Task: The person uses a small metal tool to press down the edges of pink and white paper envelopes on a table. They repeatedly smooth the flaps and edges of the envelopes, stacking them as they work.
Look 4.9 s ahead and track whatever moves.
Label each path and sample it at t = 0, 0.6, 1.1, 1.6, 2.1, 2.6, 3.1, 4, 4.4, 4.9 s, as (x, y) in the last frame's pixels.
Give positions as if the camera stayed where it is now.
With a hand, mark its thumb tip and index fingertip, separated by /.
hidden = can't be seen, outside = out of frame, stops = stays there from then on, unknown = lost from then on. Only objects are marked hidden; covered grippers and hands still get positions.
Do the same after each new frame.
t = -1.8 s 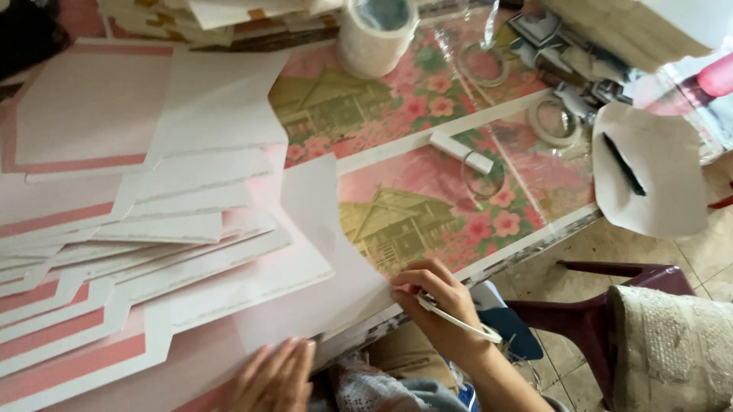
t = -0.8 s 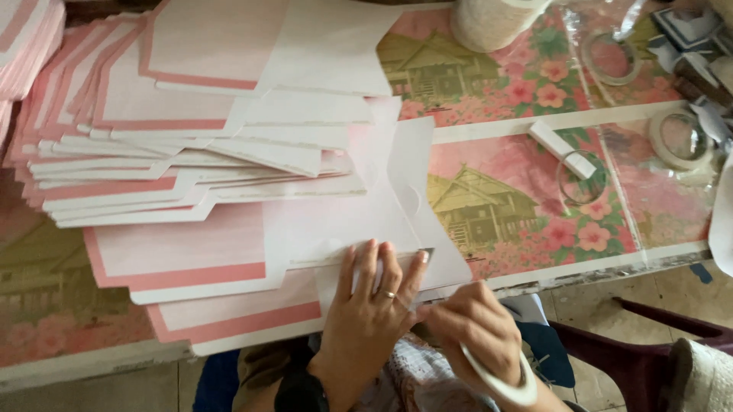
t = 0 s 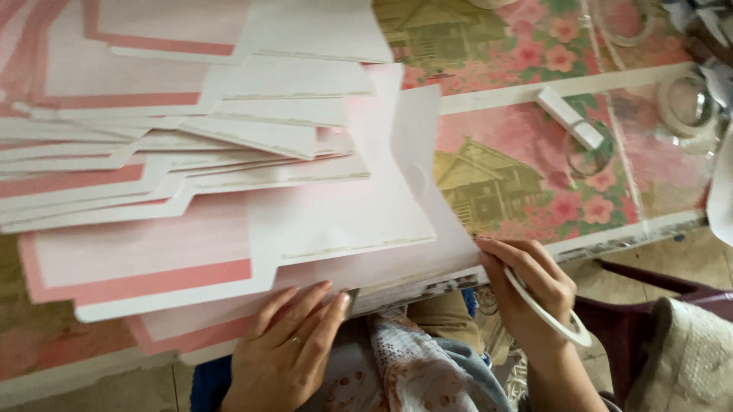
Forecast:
thin white tape roll: (547, 309) (564, 310) (533, 318) (559, 271) (516, 234) (509, 220) (520, 235) (542, 243) (538, 313) (477, 321)
small metal blade: (348, 301) (505, 271) (407, 252) (413, 266) (405, 257) hidden hidden (358, 266) (351, 288) (345, 312)
pink and white envelope: (300, 288) (300, 288) (267, 252) (267, 249) (265, 256) stops
left hand: (331, 330)/(347, 299) (468, 297)/(498, 264) (418, 301)/(404, 248) (410, 299)/(409, 254) (395, 290)/(400, 255) outside/(156, 266) (322, 273)/(330, 243) (348, 311)/(354, 264) (355, 326)/(345, 287) (328, 340)/(344, 306)
right hand: (484, 255)/(480, 245) (508, 256)/(502, 253) (478, 262)/(475, 238) (523, 212)/(519, 198) (479, 192)/(473, 173) (471, 186)/(471, 167) (485, 194)/(481, 173) (507, 196)/(501, 175) (462, 282)/(462, 253) (394, 303)/(397, 267)

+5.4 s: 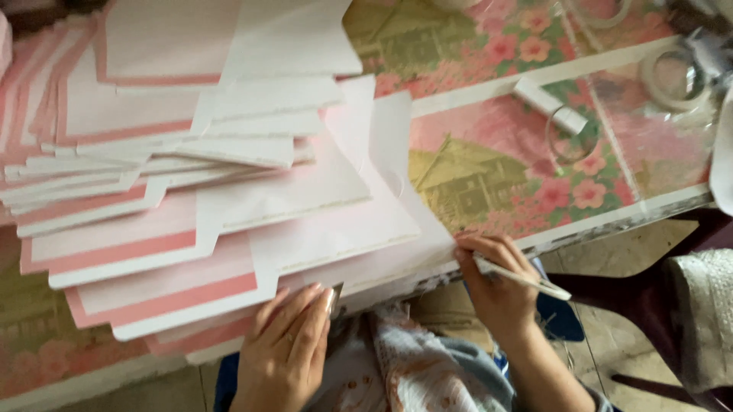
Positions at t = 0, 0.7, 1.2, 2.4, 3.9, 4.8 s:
thin white tape roll: (522, 278) (507, 292) (506, 337) (526, 280) (509, 307) (506, 228)
small metal blade: (334, 298) (340, 234) (421, 254) (331, 297) (409, 236) (333, 281)
pink and white envelope: (252, 254) (211, 233) (158, 212) stops
pink and white envelope: (304, 286) (270, 260) (260, 263) (195, 231) stops
pink and white envelope: hidden (316, 288) (316, 288) (316, 288) (255, 259) (240, 267)
left hand: (329, 316)/(330, 294) (305, 269)/(329, 236) (424, 301)/(422, 249) (327, 317)/(327, 294) (428, 287)/(405, 234) (342, 315)/(330, 279)
right hand: (463, 249)/(462, 243) (457, 277)/(442, 240) (439, 306)/(435, 296) (464, 247)/(465, 239) (474, 307)/(435, 254) (502, 206)/(484, 205)

